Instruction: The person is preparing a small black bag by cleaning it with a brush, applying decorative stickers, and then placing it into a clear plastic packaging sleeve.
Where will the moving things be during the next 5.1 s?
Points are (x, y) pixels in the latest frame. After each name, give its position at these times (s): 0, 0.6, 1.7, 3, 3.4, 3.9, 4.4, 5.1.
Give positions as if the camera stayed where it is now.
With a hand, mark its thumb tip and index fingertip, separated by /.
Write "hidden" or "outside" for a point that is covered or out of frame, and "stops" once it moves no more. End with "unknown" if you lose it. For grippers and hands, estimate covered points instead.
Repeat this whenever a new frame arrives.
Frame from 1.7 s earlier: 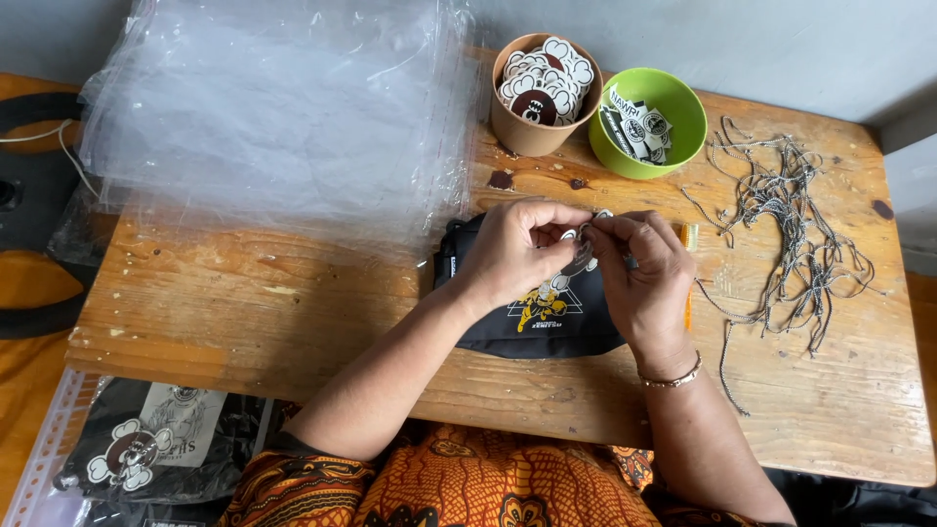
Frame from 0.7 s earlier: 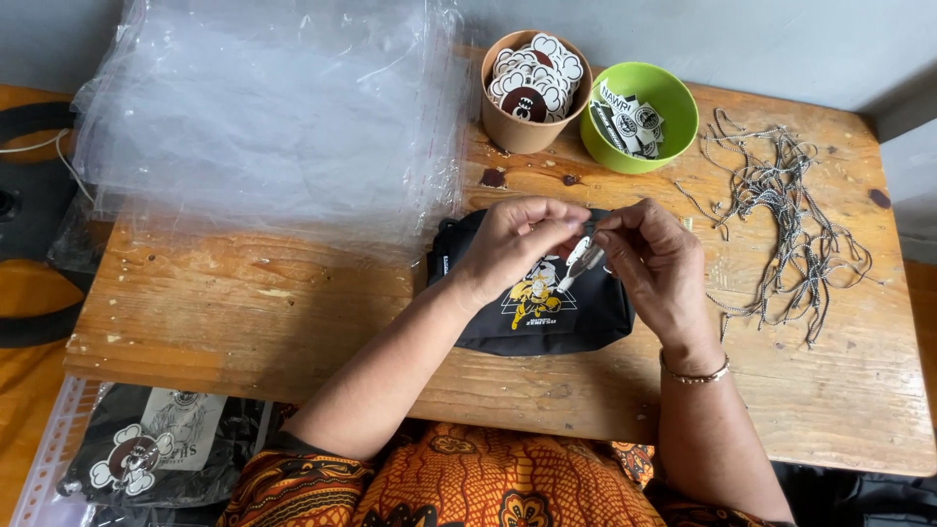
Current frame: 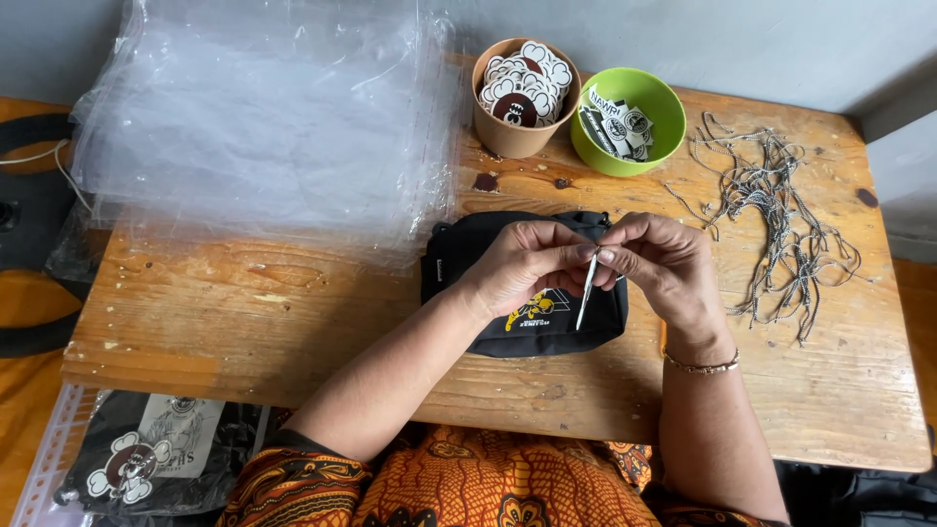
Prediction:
skull and crossbones tag with string: (587, 290) (603, 308) (568, 319) (577, 329) (580, 330) (576, 324) (583, 323) (586, 320)
left hand: (592, 254)/(596, 252) (593, 252)/(602, 261) (583, 238)/(578, 238) (589, 216)/(581, 224) (593, 219)/(585, 219) (598, 224)/(591, 224) (587, 225)/(580, 224) (578, 222)/(587, 215)
right hand: (600, 252)/(601, 249) (609, 279)/(608, 276) (580, 254)/(581, 246) (597, 237)/(586, 243) (594, 235)/(594, 238) (596, 225)/(591, 225) (594, 238)/(593, 235) (597, 235)/(597, 240)

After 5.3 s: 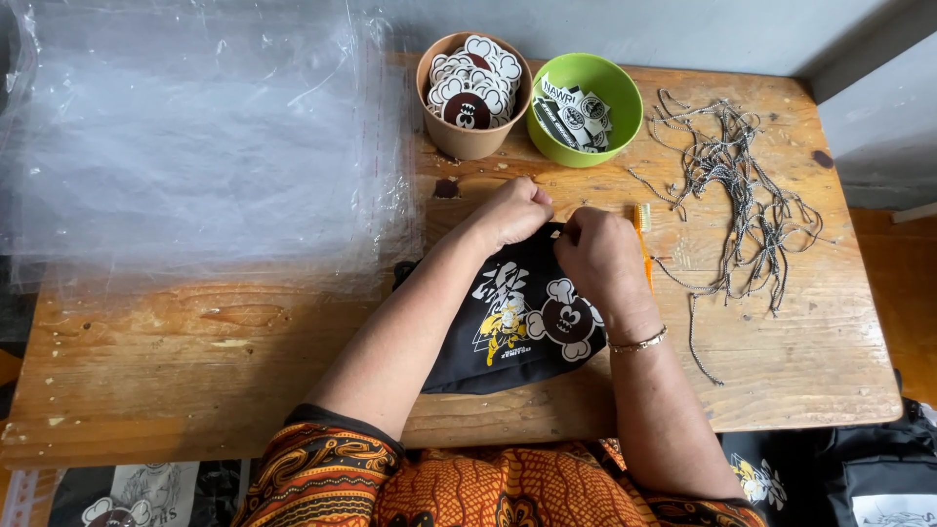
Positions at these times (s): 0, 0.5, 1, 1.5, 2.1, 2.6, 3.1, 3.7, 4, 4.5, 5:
skull and crossbones tag with string: (567, 319) (564, 314) (565, 317) (561, 316) (560, 316) (560, 304) (571, 294) (576, 291) (576, 288) stops
left hand: (555, 215)/(552, 211) (536, 219)/(554, 205) (546, 215)/(548, 207) (533, 221)/(548, 202) (540, 225)/(538, 208) (535, 209)/(549, 208) (576, 249)/(577, 232) (579, 251)/(576, 239) (571, 242)/(574, 233) (564, 230)/(560, 220) (563, 215)/(566, 188)
right hand: (566, 238)/(564, 237) (558, 222)/(557, 223) (561, 230)/(560, 227) (557, 221)/(554, 222) (556, 230)/(544, 219) (573, 215)/(569, 207) (579, 182)/(568, 195) (583, 163)/(571, 170) (595, 183)/(594, 194) (563, 237)/(562, 228) (559, 219)/(554, 227)

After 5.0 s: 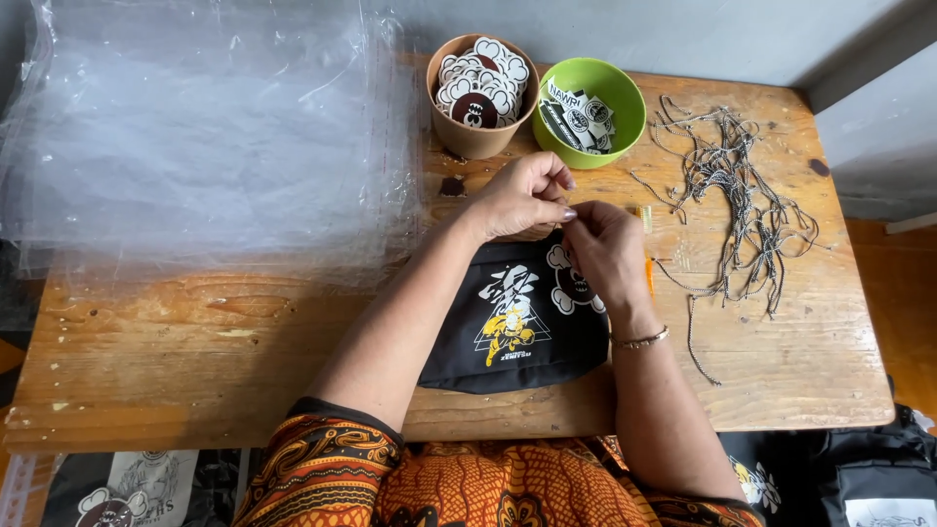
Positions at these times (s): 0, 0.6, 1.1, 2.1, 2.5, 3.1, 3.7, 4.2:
small black printed pouch: (508, 310) (508, 310) (508, 310) (508, 312) (511, 315) (516, 325) stops
skull and crossbones tag with string: (577, 280) (579, 275) (571, 237) (591, 230) (595, 234) (627, 261) (575, 310) (574, 317)
left hand: (569, 213)/(571, 187) (561, 227)/(573, 212) (563, 211)/(571, 214) (551, 242)/(561, 238) (589, 260)/(575, 236) (583, 247)/(588, 240) (577, 277)/(562, 284) (570, 276)/(578, 267)
right hand: (564, 217)/(559, 225) (573, 216)/(575, 226) (574, 216)/(572, 211) (594, 215)/(606, 210) (614, 238)/(593, 204) (633, 228)/(629, 233) (593, 302)/(602, 280) (586, 304)/(601, 267)

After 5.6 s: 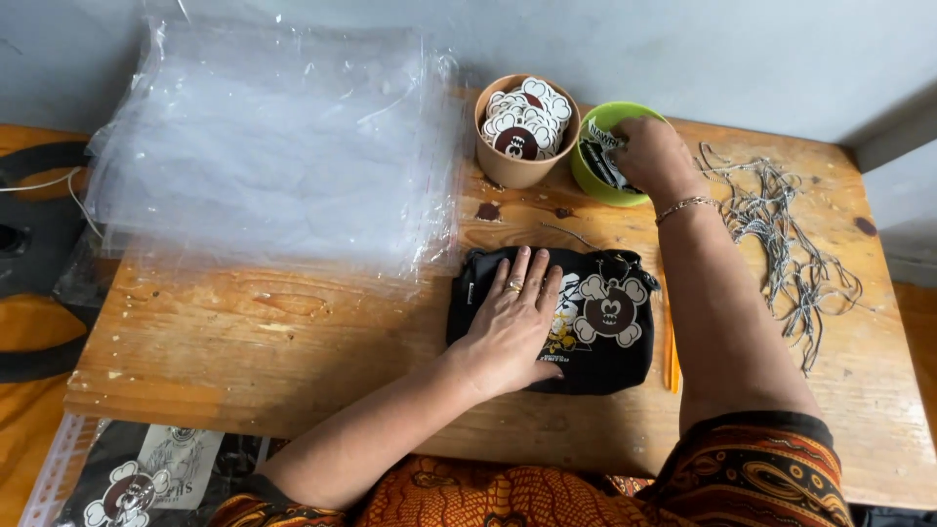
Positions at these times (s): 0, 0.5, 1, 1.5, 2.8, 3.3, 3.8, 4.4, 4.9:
white NAWRI label sticker: hidden (616, 156) (598, 226) (534, 353) (531, 365) stops
clear plastic sleeve: hidden hidden hidden hidden (279, 174) (288, 179) (291, 180) (300, 180) (394, 273)
left hand: (556, 378)/(554, 269) (557, 379)/(555, 271) (552, 278)/(542, 267) (508, 342)/(513, 339) (438, 277)/(423, 252) (422, 252)/(425, 249) (436, 227)/(408, 209) (419, 219)/(425, 230) (535, 301)/(510, 274)
right hand: (614, 155)/(612, 136) (626, 146)/(625, 139) (626, 238)/(611, 226) (553, 352)/(549, 342) (541, 338)/(538, 323) (618, 291)/(624, 282) (487, 265)/(491, 258) (511, 295)/(509, 281) (535, 261)/(533, 275)

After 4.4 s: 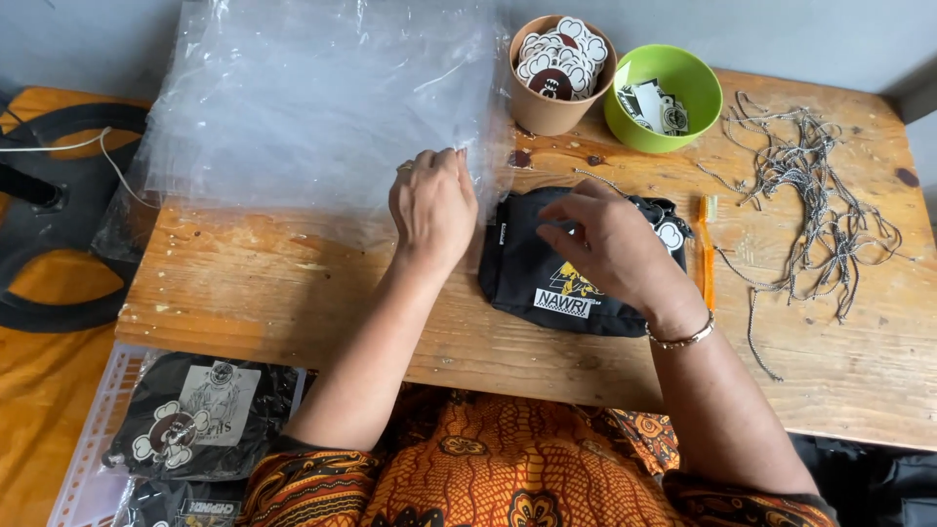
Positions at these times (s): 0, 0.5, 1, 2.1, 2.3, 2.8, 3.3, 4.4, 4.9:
small black printed pouch: (580, 262) (580, 262) (580, 262) (580, 262) (580, 262) (580, 262) (580, 262) (613, 291) (648, 261)
skull and crossbones tag with string: (656, 243) (656, 243) (656, 243) (656, 243) (656, 243) (656, 243) (656, 243) (667, 312) (675, 300)
white NAWRI label sticker: (562, 303) (562, 303) (562, 303) (562, 303) (562, 303) (562, 303) (562, 303) (565, 314) (587, 247)
clear plastic sleeve: (337, 114) (434, 198) (517, 198) (580, 147) (582, 165) (572, 207) (507, 173) (490, 181) (494, 197)
left hand: (453, 157)/(458, 170) (573, 229)/(546, 206) (589, 276)/(557, 203) (423, 131)/(385, 115) (489, 146)/(464, 107) (591, 214)/(575, 225) (517, 169)/(503, 177) (514, 178)/(497, 140) (554, 220)/(563, 202)
right hand: (546, 229)/(543, 217) (570, 195)/(566, 212) (592, 192)/(562, 222) (698, 201)/(702, 227) (634, 210)/(651, 223) (579, 238)/(581, 255) (625, 223)/(605, 255) (623, 259)/(644, 242) (666, 247)/(679, 221)

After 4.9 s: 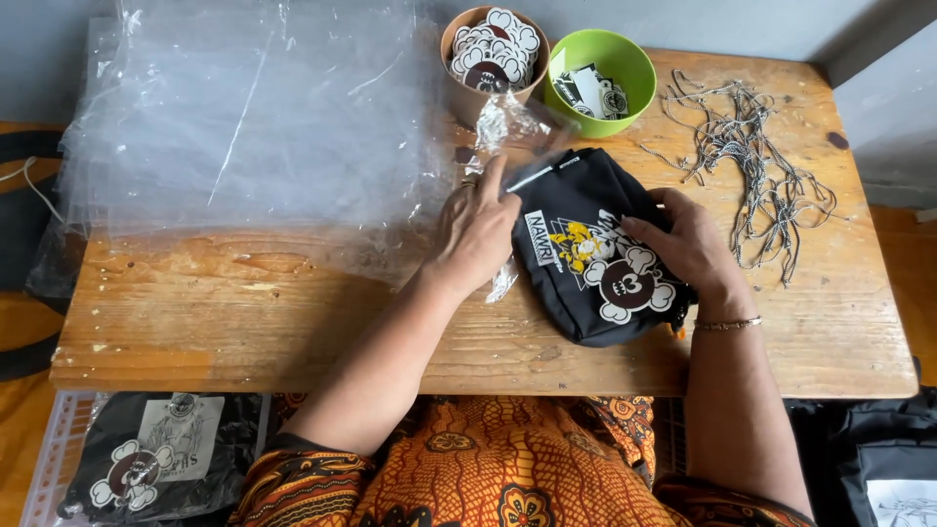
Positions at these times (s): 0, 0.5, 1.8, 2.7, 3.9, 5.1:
small black printed pouch: (597, 247) (623, 246) (551, 226) (542, 245) (566, 241) (570, 240)
skull and crossbones tag with string: (628, 283) (666, 286) (573, 268) (573, 280) (605, 280) (592, 279)
white NAWRI label sticker: (540, 239) (565, 226) hidden hidden (500, 219) (512, 216)
clear plastic sleeve: (439, 198) (406, 199) (422, 210) (424, 218) (457, 212) (459, 222)
left hand: (503, 215)/(511, 195) (479, 225)/(490, 188) (541, 210)/(521, 162) (539, 273)/(514, 229) (531, 250)/(516, 258) (532, 230)/(493, 174)
right hand: (614, 232)/(626, 205) (663, 217)/(664, 194) (587, 200)/(593, 187) (560, 199)/(553, 176) (517, 297)/(527, 299) (619, 229)/(624, 225)

